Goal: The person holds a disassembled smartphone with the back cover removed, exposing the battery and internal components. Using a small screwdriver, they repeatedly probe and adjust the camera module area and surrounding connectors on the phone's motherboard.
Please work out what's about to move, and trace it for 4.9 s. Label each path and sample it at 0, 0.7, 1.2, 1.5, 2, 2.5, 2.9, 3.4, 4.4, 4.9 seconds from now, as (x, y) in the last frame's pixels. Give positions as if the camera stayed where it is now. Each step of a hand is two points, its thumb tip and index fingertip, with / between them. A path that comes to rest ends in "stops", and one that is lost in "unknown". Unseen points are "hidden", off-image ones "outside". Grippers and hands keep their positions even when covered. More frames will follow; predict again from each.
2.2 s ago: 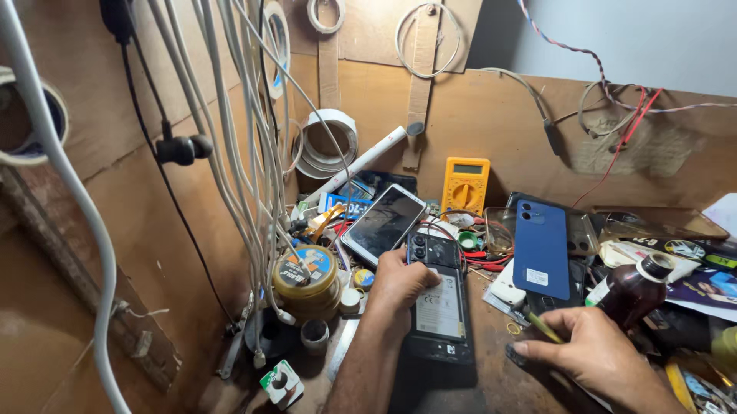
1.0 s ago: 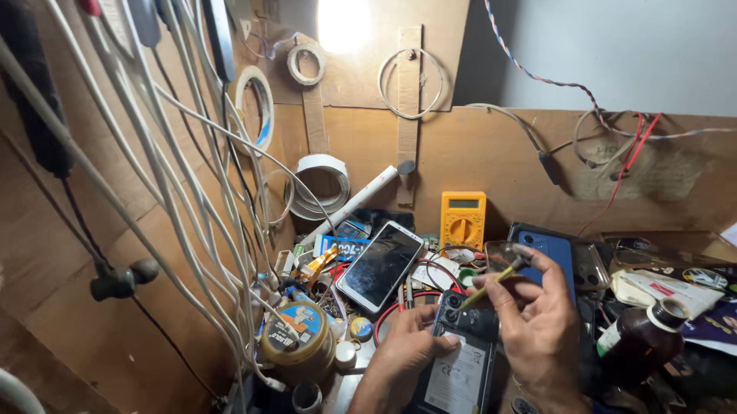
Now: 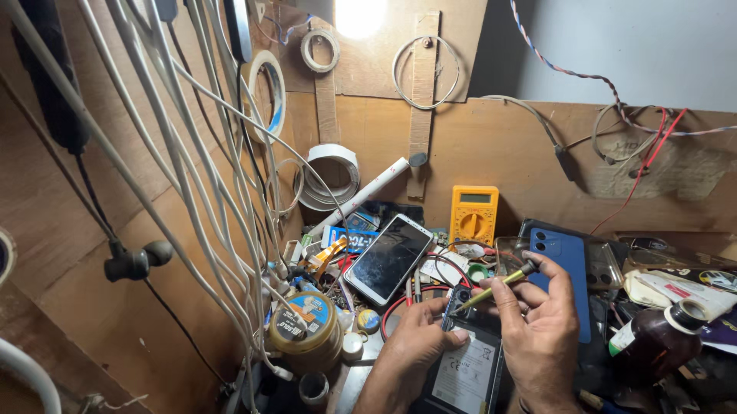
small yellow screwdriver with black cap: (492, 289) (498, 288) (482, 294) (475, 293) (472, 290) (468, 290) (468, 288) (468, 291) (472, 293) (476, 295)
left hand: (467, 338)/(474, 307) (467, 333)/(471, 309) (466, 336)/(469, 308) (465, 334)/(473, 316) (461, 338)/(470, 319) (461, 336)/(466, 319) (462, 336)/(466, 324) stops
right hand: (495, 283)/(522, 256) (503, 283)/(533, 255) (483, 290)/(512, 256) (465, 303)/(493, 256) (460, 310)/(490, 252) (457, 307)/(485, 251) (459, 295)/(480, 247) (469, 278)/(481, 244) (481, 287)/(492, 258) (481, 286)/(495, 258)

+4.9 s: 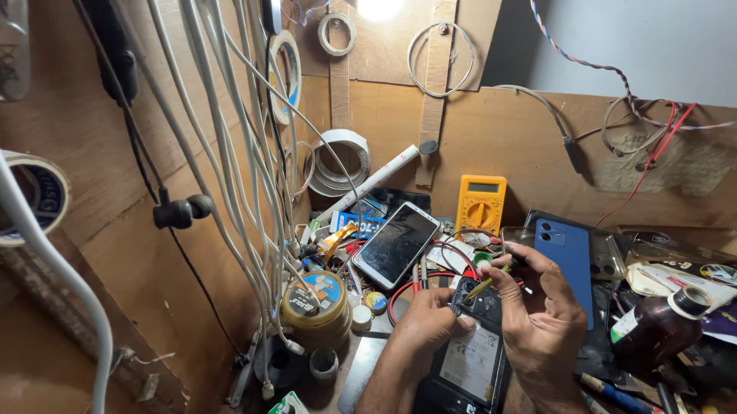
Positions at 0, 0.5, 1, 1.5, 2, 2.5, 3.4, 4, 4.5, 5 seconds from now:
small yellow screwdriver with black cap: (487, 281) (485, 281) (487, 282) (487, 281) (491, 280) (492, 280) (482, 273) (506, 263) (473, 296) (466, 294)
right hand: (493, 272)/(507, 246) (488, 274)/(504, 248) (495, 274)/(512, 249) (491, 274)/(507, 248) (498, 271)/(514, 248) (498, 272)/(516, 249) (470, 287)/(494, 241) (510, 265)/(539, 221) (463, 310)/(466, 302) (455, 305)/(461, 299)

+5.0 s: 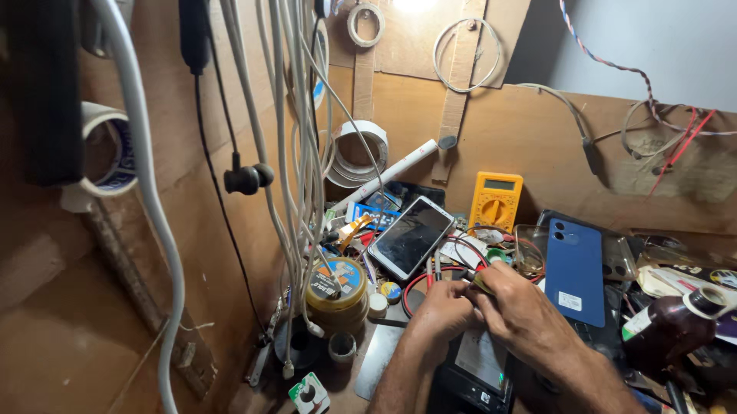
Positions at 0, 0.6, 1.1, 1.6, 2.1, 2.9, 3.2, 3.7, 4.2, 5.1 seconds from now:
small yellow screwdriver with black cap: (485, 286) (484, 281) (493, 275) (507, 274) (519, 273) (565, 266) (561, 269) (565, 269) (553, 248) (516, 272)
right hand: (473, 297)/(479, 291) (474, 291)/(481, 287) (479, 286)/(492, 289) (484, 274)/(493, 280) (498, 277)/(494, 278) (533, 269)/(530, 259) (537, 270)/(543, 270) (534, 271)/(549, 268) (538, 241)/(516, 250) (513, 273)/(542, 239)

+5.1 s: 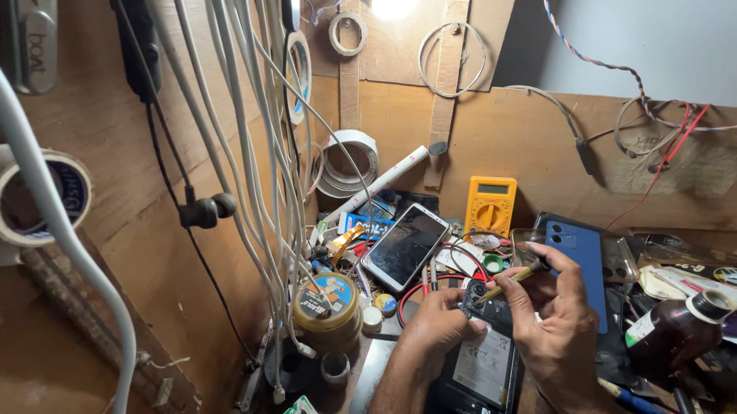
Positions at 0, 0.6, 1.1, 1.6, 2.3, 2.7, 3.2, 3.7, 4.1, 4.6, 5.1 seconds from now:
small yellow screwdriver with black cap: (508, 282) (503, 285) (496, 285) (500, 282) (488, 276) (491, 280) (504, 280) (501, 279) stops
right hand: (505, 282)/(534, 246) (499, 286)/(526, 251) (495, 285)/(515, 245) (499, 283)/(524, 248) (478, 288)/(497, 244) (485, 284)/(504, 245) (504, 280)/(529, 241) (496, 284)/(523, 245) (499, 283)/(525, 243) (497, 285)/(522, 248) (493, 284)/(519, 247)

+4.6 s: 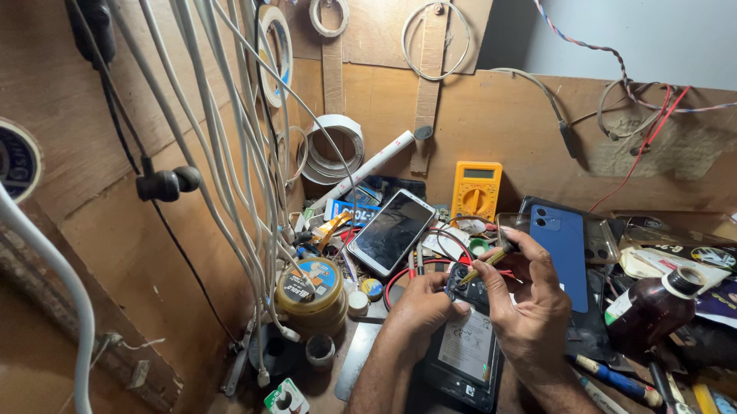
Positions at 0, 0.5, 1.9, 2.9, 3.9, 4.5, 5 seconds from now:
small yellow screwdriver with black cap: (484, 265) (481, 262) (488, 258) (470, 260) (479, 255) stops
right hand: (480, 268)/(505, 231) (476, 267)/(502, 230) (474, 266)/(510, 221) (460, 275)/(487, 220) (468, 250)/(487, 215) (465, 256)/(484, 216) (477, 245)/(487, 212)

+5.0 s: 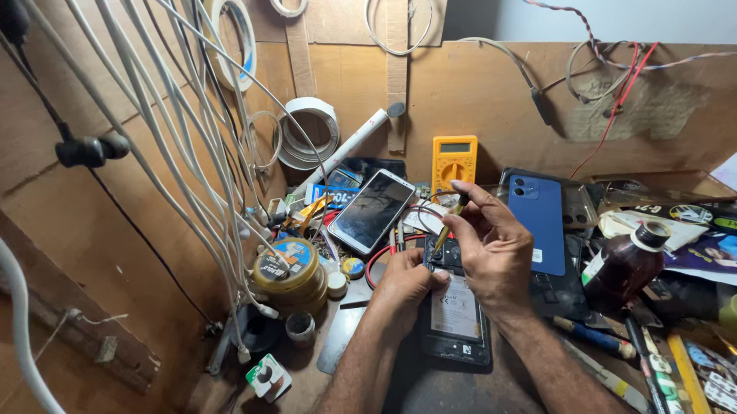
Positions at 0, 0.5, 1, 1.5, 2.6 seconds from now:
small yellow screwdriver with black cap: (448, 227) (446, 225) (453, 223) (456, 215) (427, 248)
right hand: (446, 216)/(454, 182) (438, 228)/(457, 183) (449, 223)/(467, 175) (445, 221)/(445, 195) (435, 262)/(445, 257)

